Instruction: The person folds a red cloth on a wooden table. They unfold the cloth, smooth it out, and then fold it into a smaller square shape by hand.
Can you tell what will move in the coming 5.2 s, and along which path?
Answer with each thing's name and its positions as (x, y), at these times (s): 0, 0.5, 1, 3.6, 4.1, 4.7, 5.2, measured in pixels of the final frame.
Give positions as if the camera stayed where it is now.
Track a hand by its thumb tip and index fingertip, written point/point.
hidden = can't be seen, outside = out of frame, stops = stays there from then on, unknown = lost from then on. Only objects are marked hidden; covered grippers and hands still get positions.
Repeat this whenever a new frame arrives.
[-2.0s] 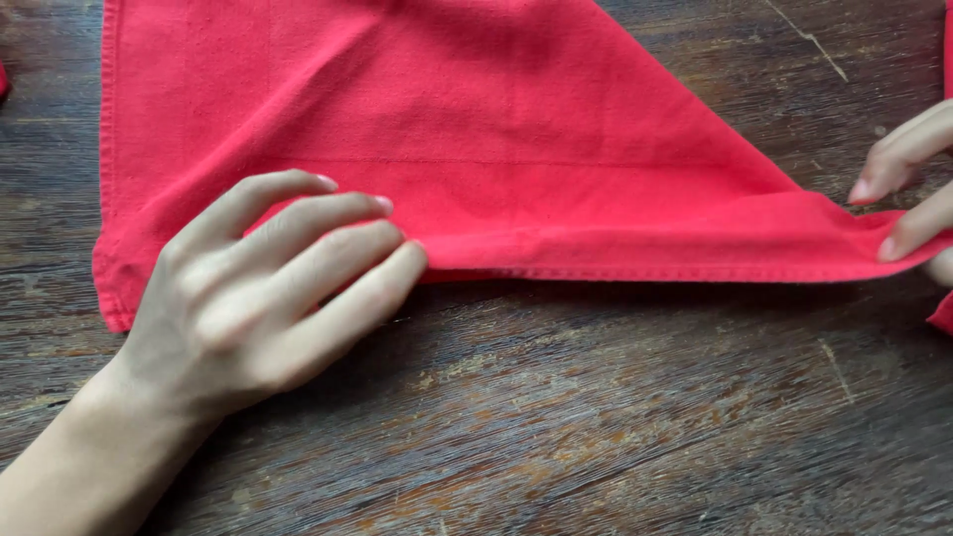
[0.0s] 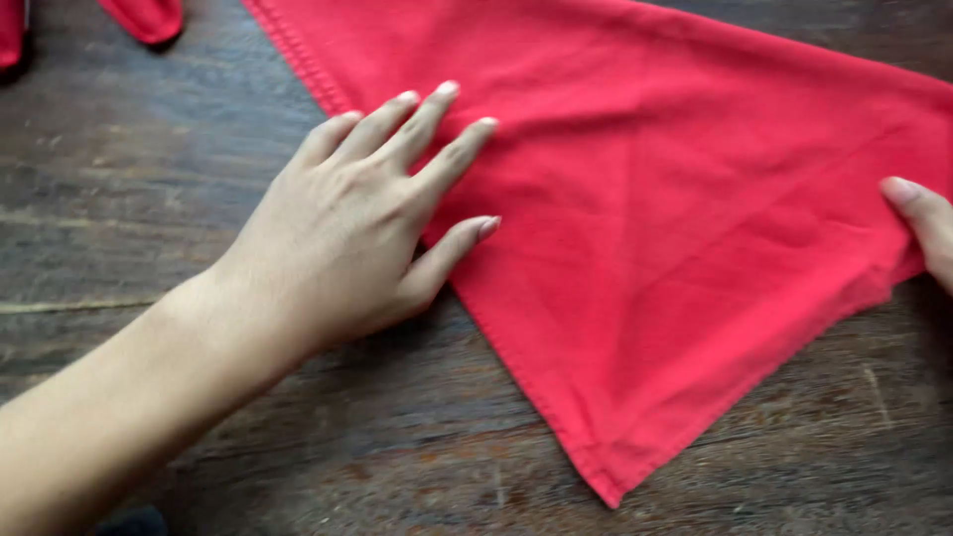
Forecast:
red cloth napkin: (640, 194) (610, 176) (606, 177) (651, 135) (657, 120) stops
left hand: (486, 231)/(487, 123) (481, 109)/(449, 25) (467, 60)/(401, 77) (551, 126)/(539, 111) unknown
right hand: (893, 177)/(880, 173) (590, 487)/(525, 377) (609, 418)/(593, 318) (619, 425)/(602, 341) (634, 383)/(618, 324) (685, 370)/(642, 345) (712, 321)/(674, 279)

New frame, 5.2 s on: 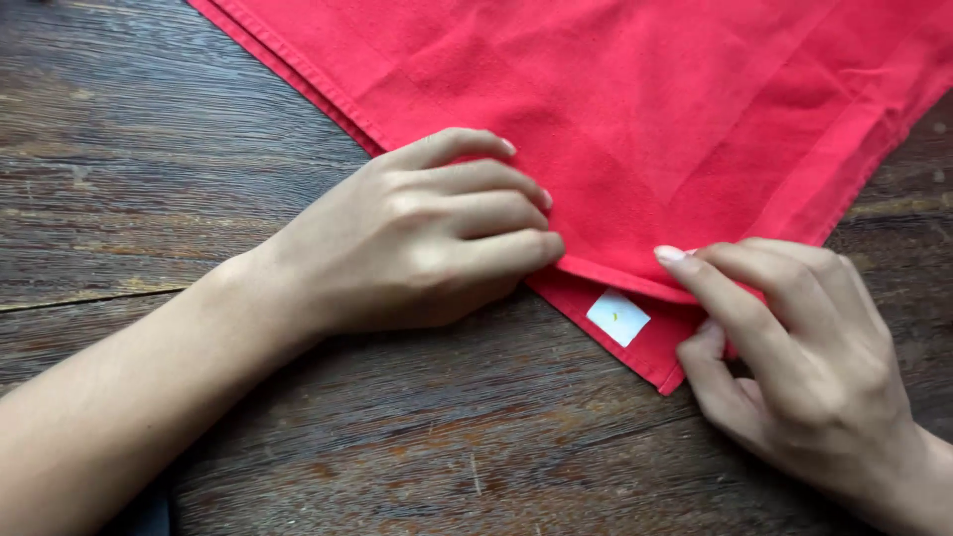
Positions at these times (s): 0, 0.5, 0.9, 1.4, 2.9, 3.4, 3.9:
red cloth napkin: (655, 82) (660, 85) (642, 97) (637, 120) (609, 84) (608, 139) (555, 128)
left hand: (539, 255)/(545, 249) (510, 197)/(524, 204) (482, 184)/(505, 200) (475, 188)/(488, 206) unknown
right hand: (708, 305)/(668, 262) (807, 393)/(751, 316) (662, 407)/(633, 352) (660, 427)/(624, 373) (625, 395)/(599, 354) (691, 446)/(663, 385) (683, 341)/(636, 338)

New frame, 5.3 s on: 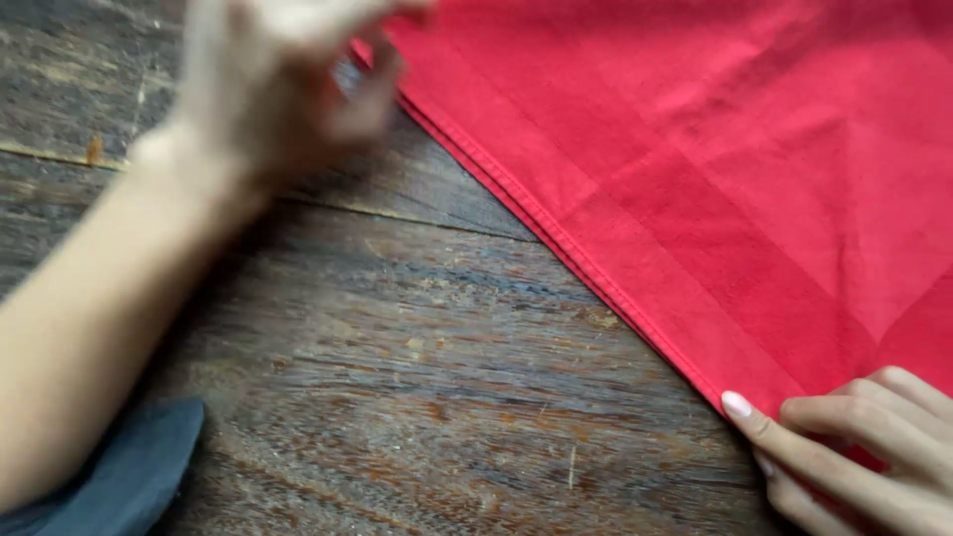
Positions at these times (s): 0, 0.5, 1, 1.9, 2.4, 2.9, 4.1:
red cloth napkin: (774, 134) (861, 177) (910, 434) (715, 482) (573, 355) (526, 474) (487, 455)
left hand: (407, 52)/(478, 19) (566, 257)/(638, 179) (719, 446)/(726, 252) (561, 508)/(621, 361) (478, 344)/(500, 259) outside outside
right hand: (760, 436)/(735, 398) (761, 469)/(752, 350) outside/(738, 521) outside outside/(724, 415) outside outside

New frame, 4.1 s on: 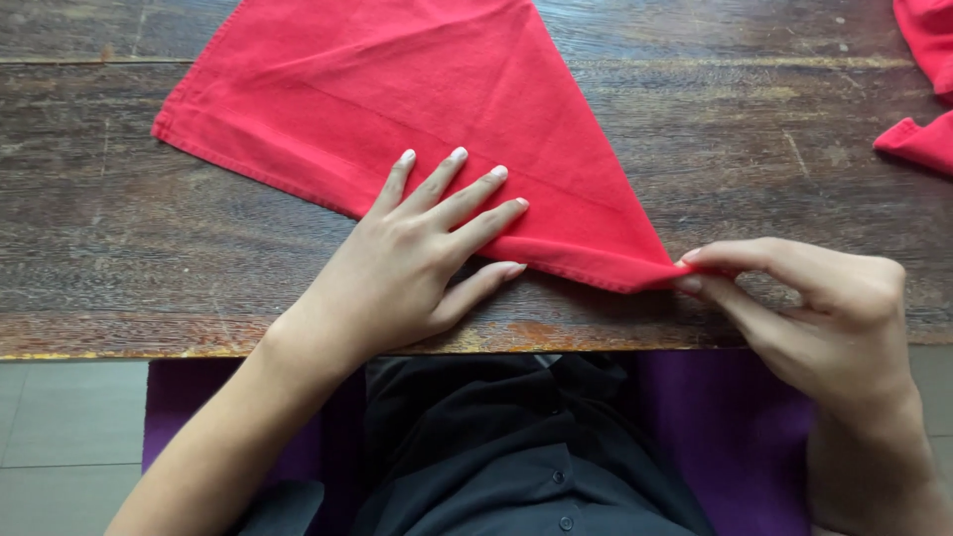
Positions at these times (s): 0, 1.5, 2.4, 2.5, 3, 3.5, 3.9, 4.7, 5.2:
red cloth napkin: (410, 89) (412, 98) (422, 105) (416, 101) (416, 105) (420, 109) (425, 109) (423, 103) (455, 118)
left hand: (515, 276)/(522, 207) (615, 323)/(617, 279) (633, 312)/(581, 300) (641, 316)/(586, 286) (612, 279)/(602, 273) (591, 264)/(586, 280) (510, 274)/(571, 253) (496, 283)/(547, 232) (539, 264)/(570, 258)
right hand: (686, 284)/(693, 264) (661, 277)/(670, 247) (669, 280)/(666, 292) (667, 280)/(666, 292) (638, 334)/(662, 288) (651, 290)/(647, 286) (678, 283)/(652, 279) (698, 281)/(692, 282) (648, 285)/(657, 270)

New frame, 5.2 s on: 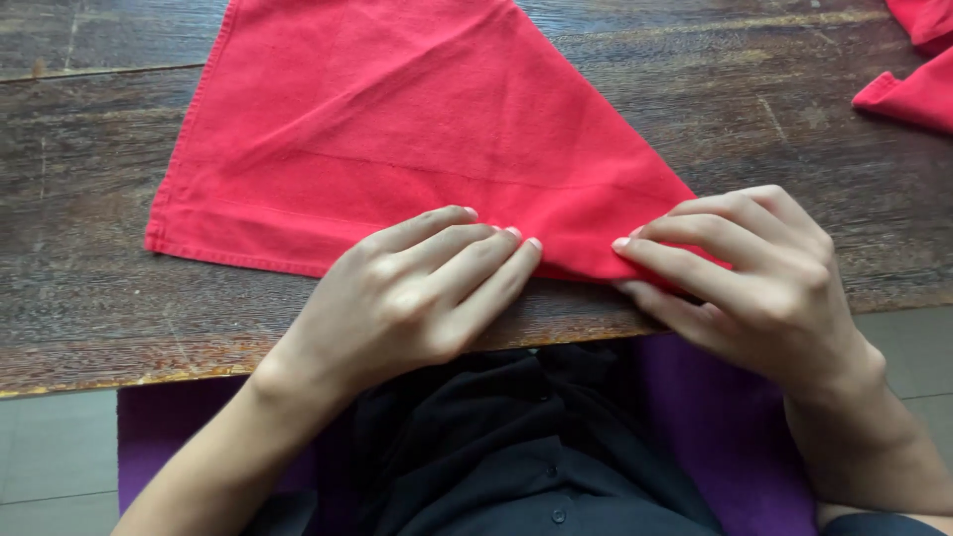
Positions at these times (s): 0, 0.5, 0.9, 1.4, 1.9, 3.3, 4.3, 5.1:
red cloth napkin: (395, 107) (388, 111) (359, 106) (310, 114) (317, 117) (410, 108) (448, 121) (372, 113)
left hand: (497, 255)/(530, 247) (451, 265)/(490, 255) (364, 259)/(400, 217) (504, 279)/(533, 265) (452, 318)/(505, 270) (452, 266)/(483, 244) (443, 295)/(493, 272) (342, 291)/(320, 254)
right hand: (618, 268)/(626, 252) (632, 260)/(619, 255) (627, 255)/(620, 250) (636, 288)/(615, 277) (620, 313)/(607, 293) (596, 246)/(572, 243) (588, 255)/(571, 258) (573, 269)/(574, 257)

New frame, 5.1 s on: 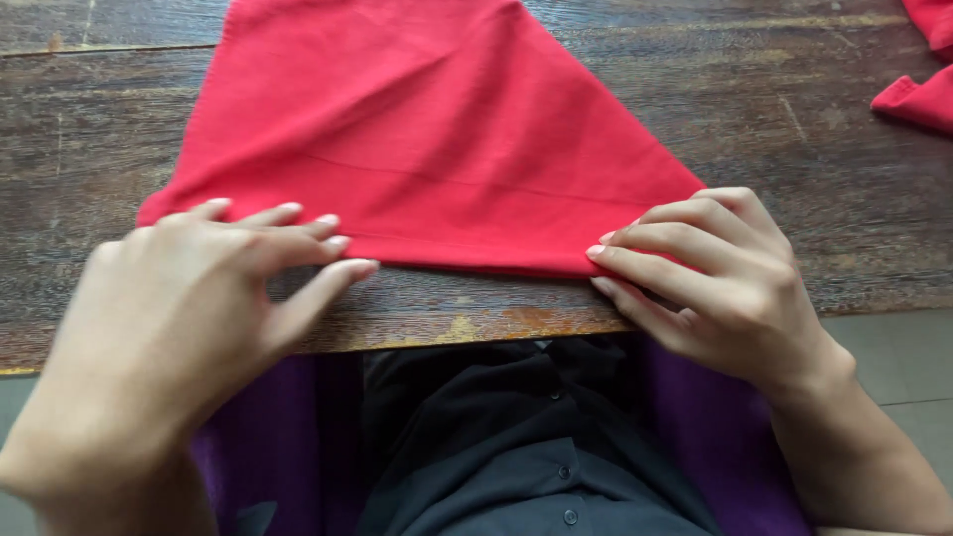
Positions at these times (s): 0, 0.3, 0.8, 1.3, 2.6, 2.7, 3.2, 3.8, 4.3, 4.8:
red cloth napkin: (402, 107) (374, 106) (378, 107) (328, 84) (405, 99) (473, 103) (486, 107) (485, 109) (456, 107) (426, 102)
left hand: (363, 284)/(340, 246) (518, 277)/(542, 241) (498, 293)/(550, 259) (478, 267)/(463, 226) (550, 297)/(565, 254) (509, 274)/(528, 248) (475, 275)/(510, 263) (420, 313)/(471, 289) (423, 288)/(434, 260) (460, 294)/(487, 250)
right hand: (595, 269)/(598, 257) (605, 272)/(599, 265) (635, 269)/(617, 268) (632, 268)/(627, 259) (632, 275)/(653, 224) (697, 242)/(725, 221) (650, 236)/(629, 236) (674, 230)/(647, 245) (643, 276)/(624, 267) (621, 275)/(641, 281)

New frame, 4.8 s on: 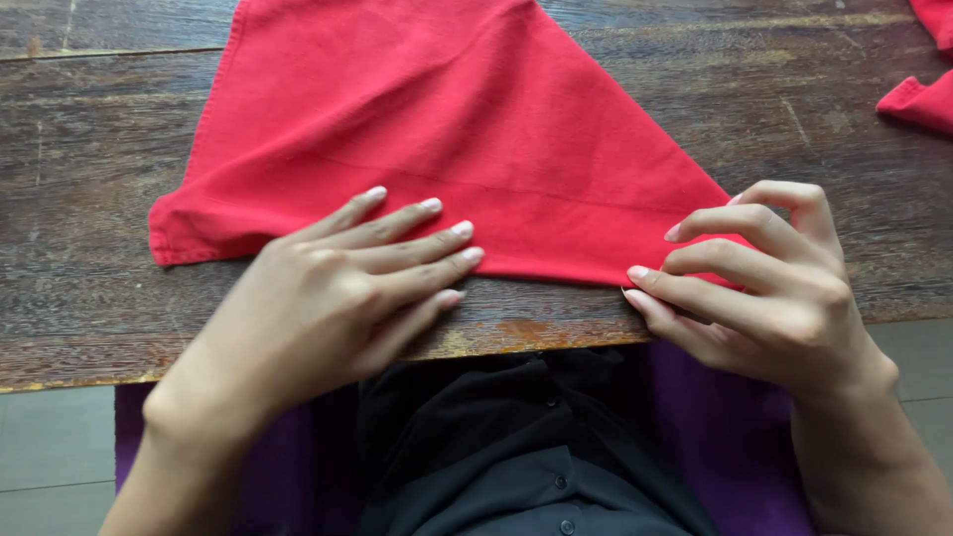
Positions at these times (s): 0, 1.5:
left hand: (453, 305)/(481, 259) (281, 270)/(320, 251)
right hand: (619, 283)/(640, 290) (459, 239)/(420, 230)

